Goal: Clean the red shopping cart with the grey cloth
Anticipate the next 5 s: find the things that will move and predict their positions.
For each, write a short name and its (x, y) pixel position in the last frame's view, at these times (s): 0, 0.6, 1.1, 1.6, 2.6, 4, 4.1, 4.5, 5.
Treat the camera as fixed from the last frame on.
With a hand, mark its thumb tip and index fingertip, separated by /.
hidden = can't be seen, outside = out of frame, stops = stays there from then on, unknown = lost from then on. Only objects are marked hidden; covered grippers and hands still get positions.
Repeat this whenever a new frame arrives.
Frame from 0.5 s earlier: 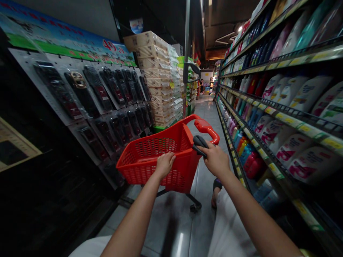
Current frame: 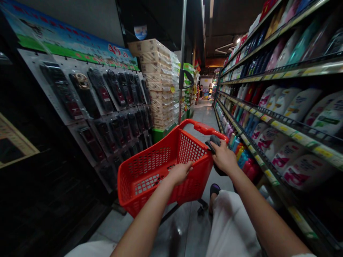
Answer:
red shopping cart: (167, 173) (171, 178) (179, 185) (169, 181) (170, 187) (173, 185) (173, 184) (173, 180) (171, 182)
grey cloth: (214, 143) (195, 140) (187, 139) (174, 136) (150, 145) (171, 140) (175, 139) (194, 127) (194, 142)
left hand: (191, 169)/(192, 169) (205, 175)/(208, 173) (158, 158)/(153, 149) (143, 161)/(142, 154) (142, 172)/(141, 161) (145, 163)/(143, 155) (148, 155)/(143, 147) (146, 153)/(141, 145) (146, 153)/(140, 145)
right hand: (216, 153)/(211, 142) (199, 143)/(196, 141) (191, 143)/(186, 139) (174, 140)/(173, 137) (147, 149)/(147, 142) (174, 143)/(170, 139) (180, 142)/(174, 138) (197, 129)/(192, 127) (201, 147)/(193, 144)

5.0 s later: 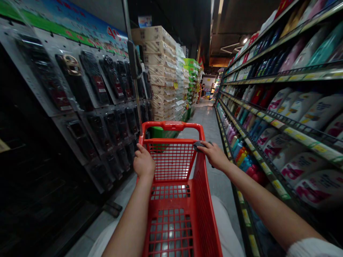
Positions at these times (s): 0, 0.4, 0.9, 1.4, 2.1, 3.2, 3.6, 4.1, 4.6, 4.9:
grey cloth: (199, 146) (198, 143) (196, 125) (170, 123) (173, 128) (149, 129) (149, 136) (167, 124) (149, 125) (152, 126)
right hand: (207, 152)/(197, 148) (204, 147)/(196, 143) (195, 125)/(194, 125) (168, 121)/(169, 122) (179, 131)/(172, 130) (148, 131)/(141, 131) (148, 139)/(143, 139) (170, 126)/(166, 122) (149, 129)/(144, 125) (154, 133)/(151, 134)

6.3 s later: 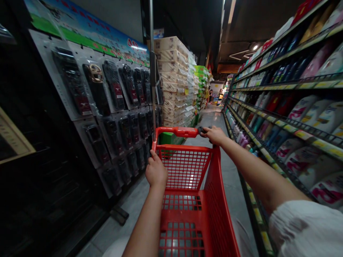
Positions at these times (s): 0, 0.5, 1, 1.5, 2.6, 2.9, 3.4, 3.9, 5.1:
grey cloth: (203, 131) (213, 142) (214, 154) (210, 132) (164, 131) (157, 135) (160, 143) (158, 143) (155, 159)
left hand: (158, 164)/(151, 151) (159, 163)/(151, 151) (159, 163)/(151, 151) (161, 162)/(151, 151) (161, 165)/(152, 152) (161, 165)/(151, 153) (156, 162)/(151, 156) (155, 159)/(153, 156) (137, 161)/(154, 156)
right hand: (205, 135)/(201, 133) (216, 145)/(215, 148) (219, 155)/(213, 157) (212, 134)/(209, 131) (165, 129)/(162, 130) (161, 137)/(153, 132) (160, 144)/(155, 141) (159, 149)/(154, 145) (156, 165)/(150, 158)

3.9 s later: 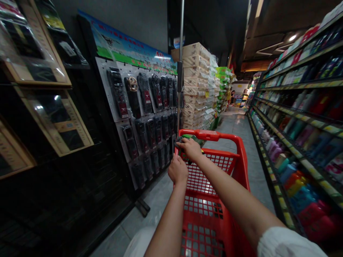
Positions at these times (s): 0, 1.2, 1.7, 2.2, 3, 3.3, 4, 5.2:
grey cloth: (180, 143) (178, 157) (176, 183) (179, 175) (187, 148) (188, 148) (189, 145) (186, 148)
left hand: (178, 157)/(176, 154) (162, 157)/(176, 154) (159, 158)/(175, 155) (165, 156)/(172, 154) (179, 163)/(172, 155) stops
right hand: (182, 148)/(177, 144) (179, 163)/(173, 156) (181, 190)/(171, 185) (180, 181)/(171, 171) (188, 149)/(185, 147) (195, 152)/(187, 147) (191, 148)/(186, 143) (184, 156)/(179, 153)

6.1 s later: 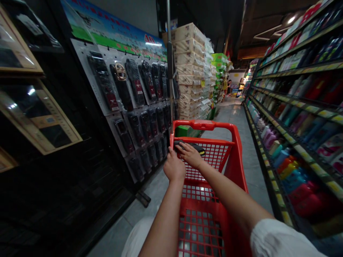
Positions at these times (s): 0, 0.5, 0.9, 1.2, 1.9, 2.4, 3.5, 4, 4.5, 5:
grey cloth: (182, 148) (188, 147) (190, 154) (194, 149) (197, 153) (194, 156) (188, 149) (211, 152) (221, 144) (218, 157)
right hand: (181, 155)/(178, 155) (188, 155)/(184, 154) (190, 162)/(187, 162) (197, 156)/(194, 157) (195, 160)/(190, 158) (194, 163)/(190, 162) (186, 158)/(184, 158) (212, 161)/(210, 149) (213, 145)/(219, 138) (213, 156)/(219, 149)

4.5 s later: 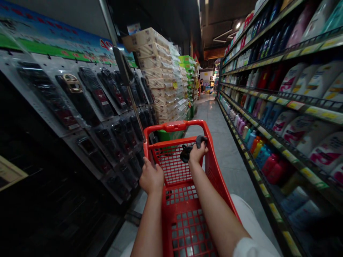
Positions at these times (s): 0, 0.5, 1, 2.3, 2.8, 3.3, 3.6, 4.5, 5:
red shopping cart: (182, 191) (183, 191) (186, 190) (189, 189) (190, 189) (189, 190) (189, 189) (184, 192) (184, 192)
grey cloth: (200, 142) (200, 155) (200, 161) (192, 145) (189, 150) (184, 157) (184, 153) (187, 149) (193, 158)
right hand: (193, 144)/(197, 136) (195, 155)/(199, 147) (196, 162)/(200, 159) (188, 151)/(191, 143) (185, 157)/(191, 147) (183, 167)/(187, 153) (183, 162)/(184, 149) (186, 157)/(187, 144) (194, 167)/(190, 156)

